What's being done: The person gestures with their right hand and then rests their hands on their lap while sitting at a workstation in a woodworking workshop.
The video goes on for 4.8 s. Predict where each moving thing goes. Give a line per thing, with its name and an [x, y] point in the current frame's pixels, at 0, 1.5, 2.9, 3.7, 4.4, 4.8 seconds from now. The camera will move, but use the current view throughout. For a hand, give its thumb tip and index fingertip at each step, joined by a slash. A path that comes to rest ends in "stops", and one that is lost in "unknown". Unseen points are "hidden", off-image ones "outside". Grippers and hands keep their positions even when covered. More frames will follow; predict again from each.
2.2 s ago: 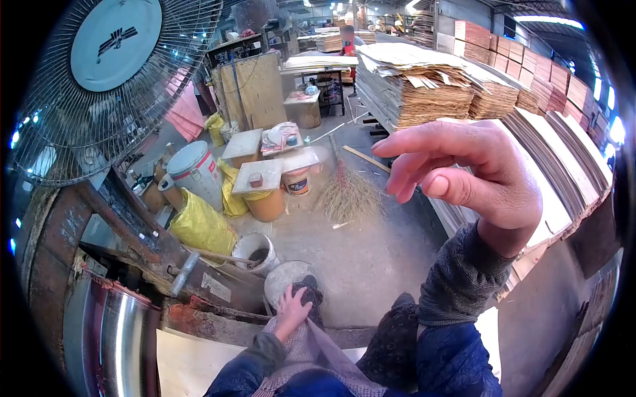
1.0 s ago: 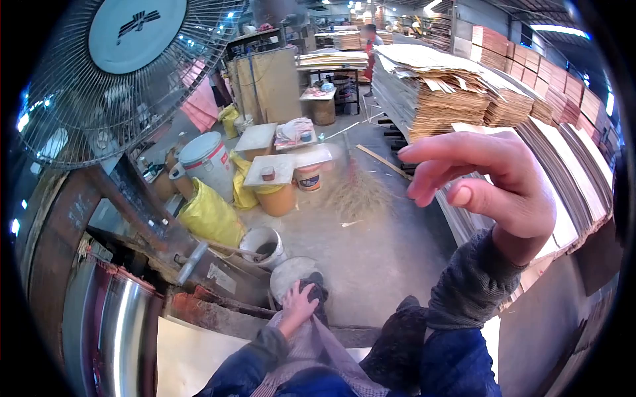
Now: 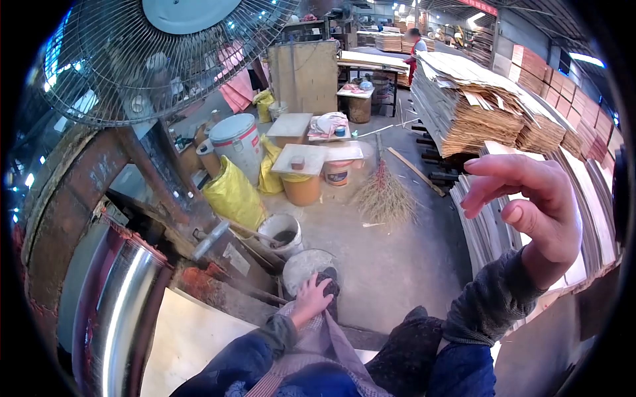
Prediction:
right hand: [514, 214]/[474, 166] [456, 238]/[431, 178] unknown

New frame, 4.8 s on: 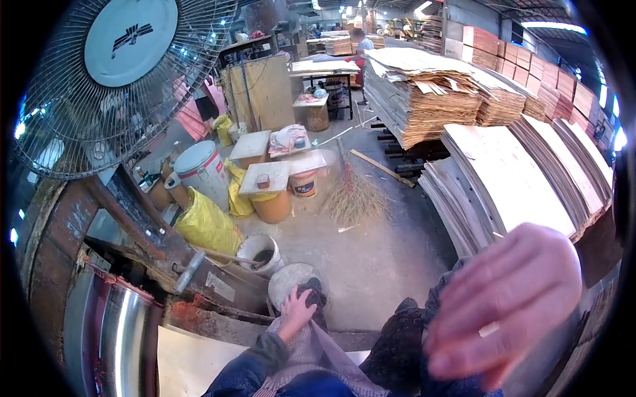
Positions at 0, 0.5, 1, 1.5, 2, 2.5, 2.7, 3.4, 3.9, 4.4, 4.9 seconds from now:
right hand: [480, 370]/[436, 345] outside outside unknown

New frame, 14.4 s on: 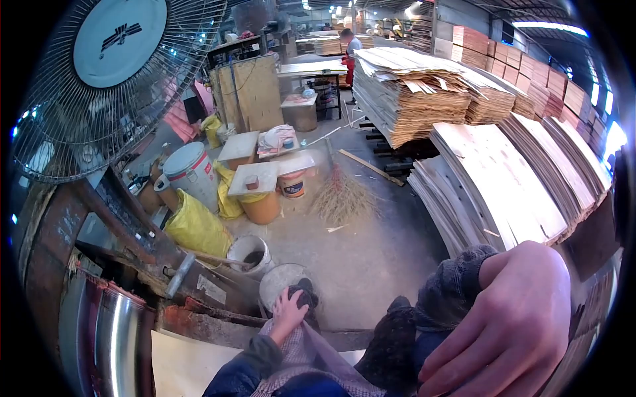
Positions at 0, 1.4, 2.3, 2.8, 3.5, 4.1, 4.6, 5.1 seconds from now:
right hand: outside [478, 344]/[447, 370] [475, 336]/[448, 367] [468, 336]/[437, 361] [458, 207]/[416, 184] [527, 111]/[524, 131] [563, 156]/[558, 171] unknown

